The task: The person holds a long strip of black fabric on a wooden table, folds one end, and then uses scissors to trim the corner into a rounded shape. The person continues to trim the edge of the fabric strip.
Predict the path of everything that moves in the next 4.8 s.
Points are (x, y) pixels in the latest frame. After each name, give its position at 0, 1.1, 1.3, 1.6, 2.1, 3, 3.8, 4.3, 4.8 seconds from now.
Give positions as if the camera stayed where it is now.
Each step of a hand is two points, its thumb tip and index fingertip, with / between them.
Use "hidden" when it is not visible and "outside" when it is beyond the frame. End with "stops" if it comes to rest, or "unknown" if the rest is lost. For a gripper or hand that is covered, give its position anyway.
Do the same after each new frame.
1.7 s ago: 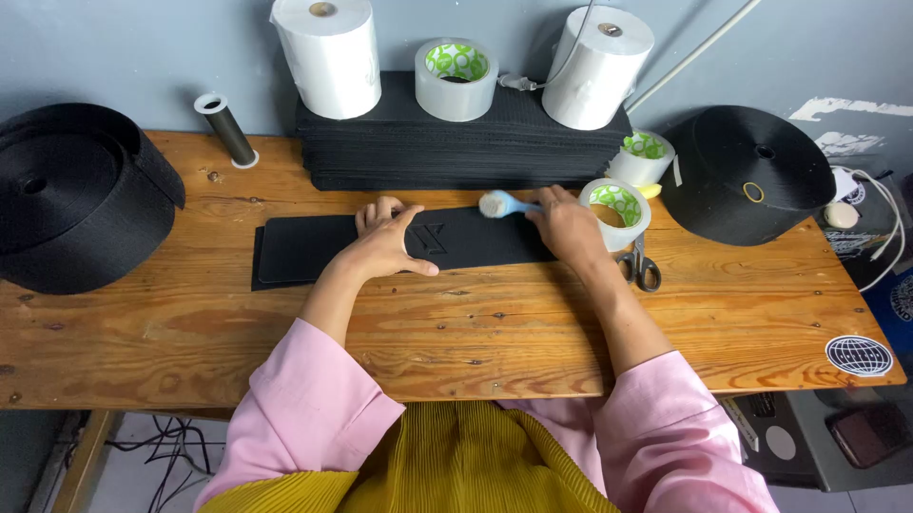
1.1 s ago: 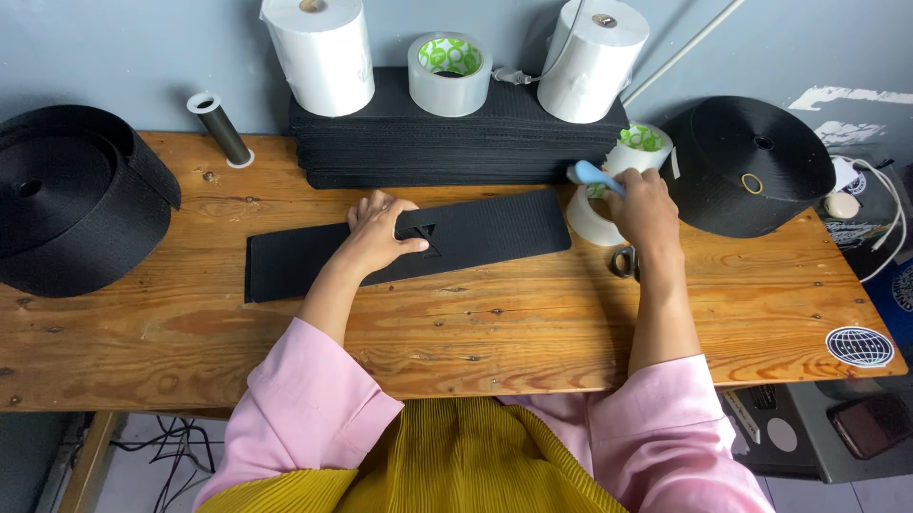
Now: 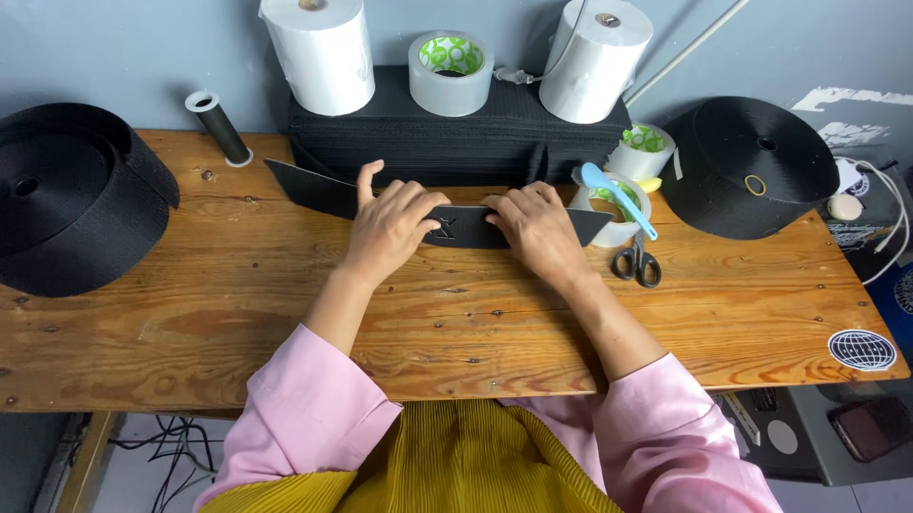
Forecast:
black fabric strip with logo: (445, 227) (433, 220) (436, 220) (437, 217) (417, 221) (411, 216) (428, 209) (428, 207) (414, 204)
left hand: (438, 223)/(443, 201) (283, 207)/(259, 174) (279, 199)/(271, 187) (281, 194)/(276, 181) (370, 199)/(350, 160) (346, 197)/(336, 190) (297, 191)/(280, 177) (275, 185)/(263, 173) (258, 182)/(248, 173)
right hand: (487, 215)/(486, 199) (489, 214)/(490, 206) (497, 212)/(499, 200) (495, 212)/(497, 201) (474, 218)/(473, 209) (543, 213)/(543, 203) (578, 212)/(575, 207) (580, 211)/(576, 204) (567, 209)/(564, 205)

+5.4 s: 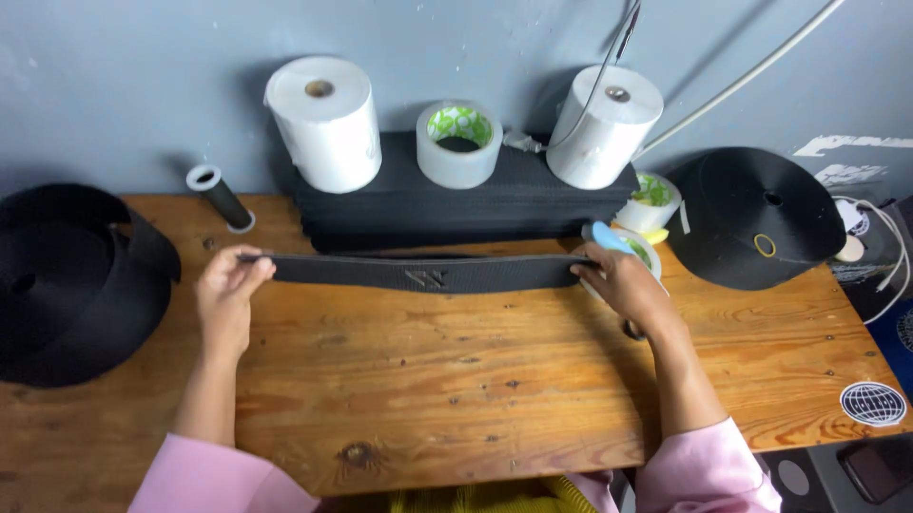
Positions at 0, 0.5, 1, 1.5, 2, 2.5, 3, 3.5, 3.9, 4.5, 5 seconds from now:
left hand: (266, 262)/(257, 250) (261, 273)/(255, 263) (262, 250)/(253, 242) (270, 252)/(262, 244) (270, 251)/(261, 243) (255, 262)/(246, 250) (292, 279)/(286, 264) (408, 265)/(407, 259) (410, 264)/(411, 262) (353, 254)/(347, 248) (288, 247)/(279, 239)
right hand: (577, 273)/(573, 260) (575, 263)/(567, 253) (576, 260)/(576, 253) (580, 260)/(578, 254) (582, 258)/(579, 252) (575, 265)/(571, 255) (575, 262)/(571, 262) (572, 267)/(566, 256) (543, 276)/(545, 255) (489, 265)/(492, 262) (499, 273)/(490, 258)

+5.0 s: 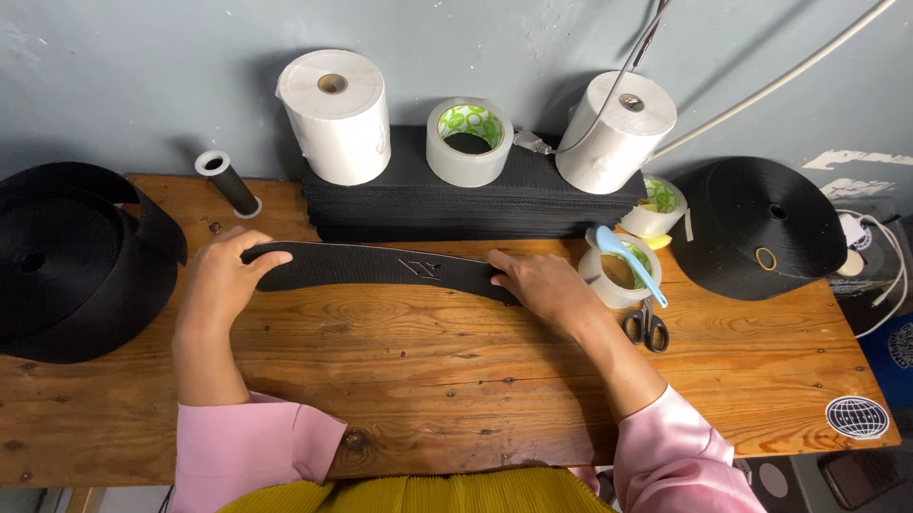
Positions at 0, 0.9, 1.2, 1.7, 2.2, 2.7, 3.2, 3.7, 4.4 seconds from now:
black fabric strip with logo: (419, 268) (429, 249) (428, 252) (410, 256) (392, 254) (394, 258) (400, 252) (417, 248) (419, 247)
left hand: (286, 252)/(277, 243) (274, 253)/(263, 245) (271, 252)/(262, 246) (242, 254)/(236, 249) (225, 251)/(220, 244) (226, 251)/(221, 243) (231, 248)/(225, 240) (244, 247)/(236, 239) (245, 244)/(236, 239)
right hand: (498, 277)/(489, 261) (517, 250)/(515, 241) (517, 252)/(516, 240) (494, 251)/(503, 250) (515, 252)/(524, 246) (548, 252)/(556, 253) (556, 245)/(563, 247) (571, 238)/(578, 238) (574, 238)/(580, 242)

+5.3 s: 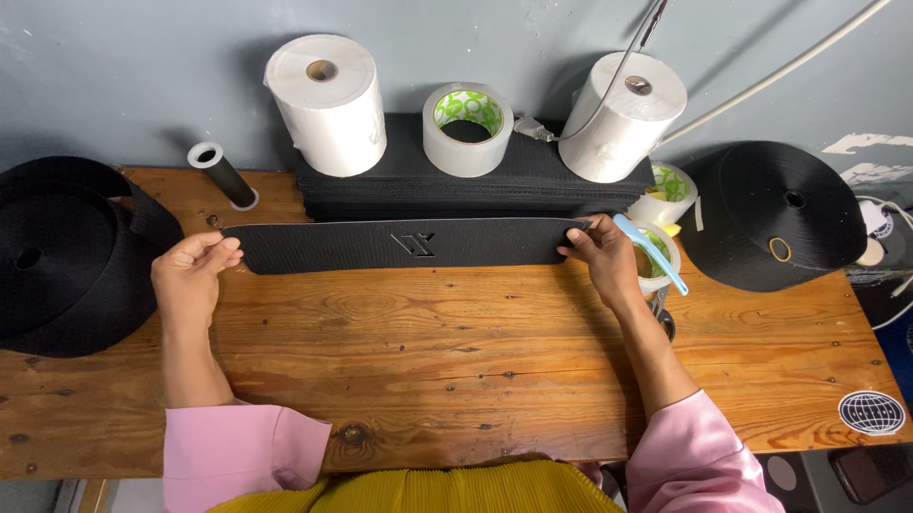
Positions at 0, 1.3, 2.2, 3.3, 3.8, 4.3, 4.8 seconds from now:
black fabric strip with logo: (411, 244) (404, 249) (466, 235) (473, 235) stops
left hand: (235, 240)/(225, 235) (220, 234)/(217, 230) (290, 236)/(281, 232) (297, 244)/(285, 236) (298, 247)/(288, 240) (298, 248)/(289, 239) (305, 246)/(295, 239)
right hand: (574, 231)/(578, 230) (564, 236)/(576, 247) (634, 216)/(635, 215) (643, 213)/(640, 211) (652, 210)/(649, 208) stops

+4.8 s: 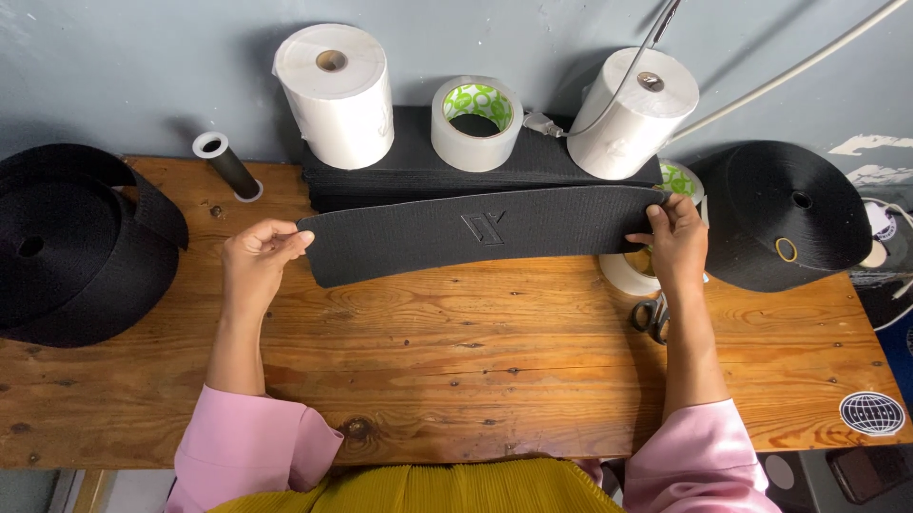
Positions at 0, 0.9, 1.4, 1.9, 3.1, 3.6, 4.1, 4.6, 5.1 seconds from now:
black fabric strip with logo: (482, 228) (451, 231) (441, 234) (391, 247) (402, 247) (424, 238) (429, 237) (434, 236) (412, 240)
left hand: (309, 238)/(300, 230) (276, 234)/(268, 228) (262, 234)/(253, 229) (201, 245)/(193, 248) (218, 247)/(207, 247) (246, 239)/(237, 237) (253, 241)/(241, 239) (263, 240)/(251, 232) (235, 226)/(225, 229)
right hand: (659, 207)/(656, 204) (628, 217)/(625, 214) (620, 218)/(620, 217) (559, 241)/(562, 244) (569, 235)/(571, 239) (590, 223)/(595, 231) (593, 223)/(602, 231) (601, 223)/(600, 225) (573, 232)/(586, 244)

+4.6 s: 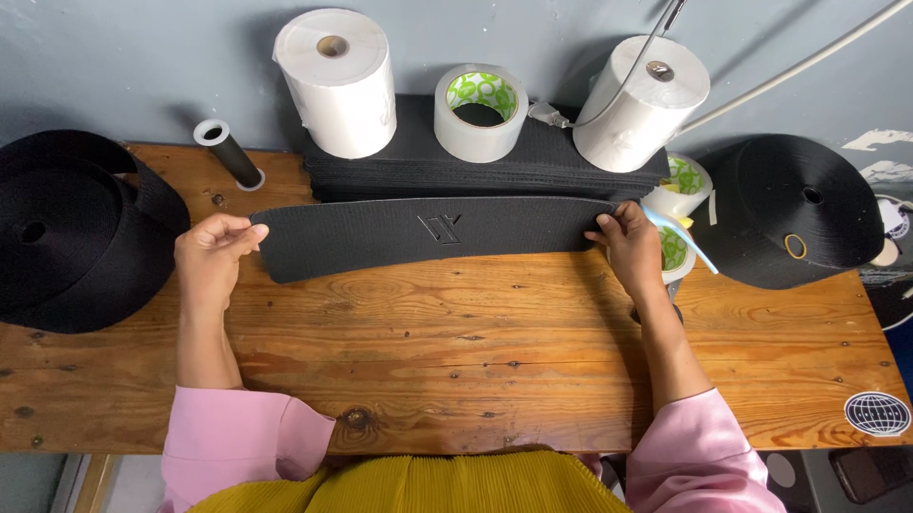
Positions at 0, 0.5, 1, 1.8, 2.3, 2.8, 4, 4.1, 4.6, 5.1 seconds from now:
black fabric strip with logo: (438, 228) (415, 232) (405, 233) (413, 235) (441, 226) (453, 220) (400, 239) (399, 241) (391, 248) (390, 264)
left hand: (265, 229)/(253, 221) (238, 215)/(227, 217) (227, 216)/(214, 217) (235, 221)/(223, 221) (266, 216)/(254, 211) (280, 210)/(269, 201) (214, 226)/(204, 228) (213, 227)/(204, 227) (204, 234)/(192, 231) (211, 256)/(198, 251)
right hand: (607, 217)/(606, 219) (579, 226)/(592, 238) (570, 230)/(584, 247) (579, 225)/(593, 240) (611, 216)/(621, 230) (626, 212)/(626, 219) (571, 235)/(584, 248) (569, 237)/(583, 246) (559, 241)/(575, 255) (556, 245)/(574, 261)

